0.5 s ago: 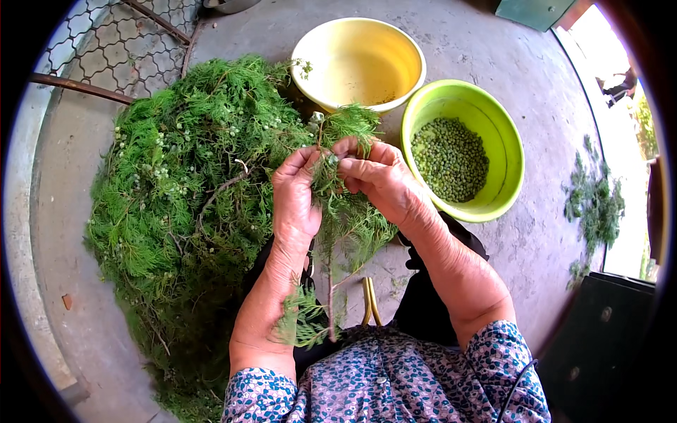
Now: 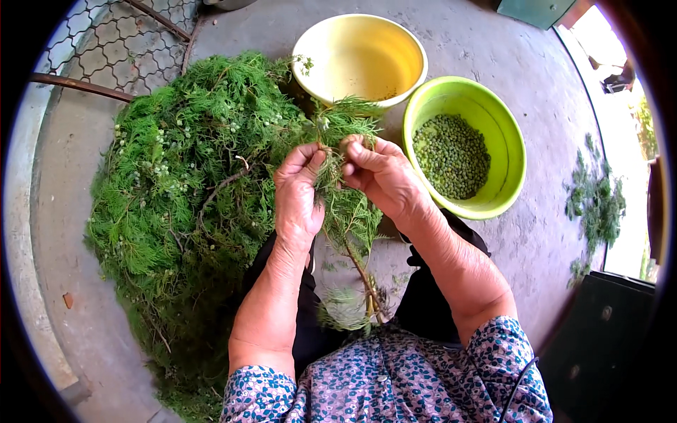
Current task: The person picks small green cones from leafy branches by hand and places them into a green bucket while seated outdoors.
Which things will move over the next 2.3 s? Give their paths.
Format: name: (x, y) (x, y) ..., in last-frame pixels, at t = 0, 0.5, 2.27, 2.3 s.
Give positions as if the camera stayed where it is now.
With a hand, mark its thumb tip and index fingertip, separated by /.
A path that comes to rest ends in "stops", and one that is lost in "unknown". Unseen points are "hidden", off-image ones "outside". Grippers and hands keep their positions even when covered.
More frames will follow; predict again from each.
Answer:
leafy cypress branch with green cones: (341, 206) (338, 194) (332, 217) (331, 218)
left hand: (316, 149)/(324, 145) (321, 149)/(325, 146) (319, 166)/(325, 170) (317, 166)/(323, 170)
right hand: (353, 143)/(351, 146) (359, 142)/(361, 126) (322, 171)/(325, 154) (322, 170)/(323, 153)

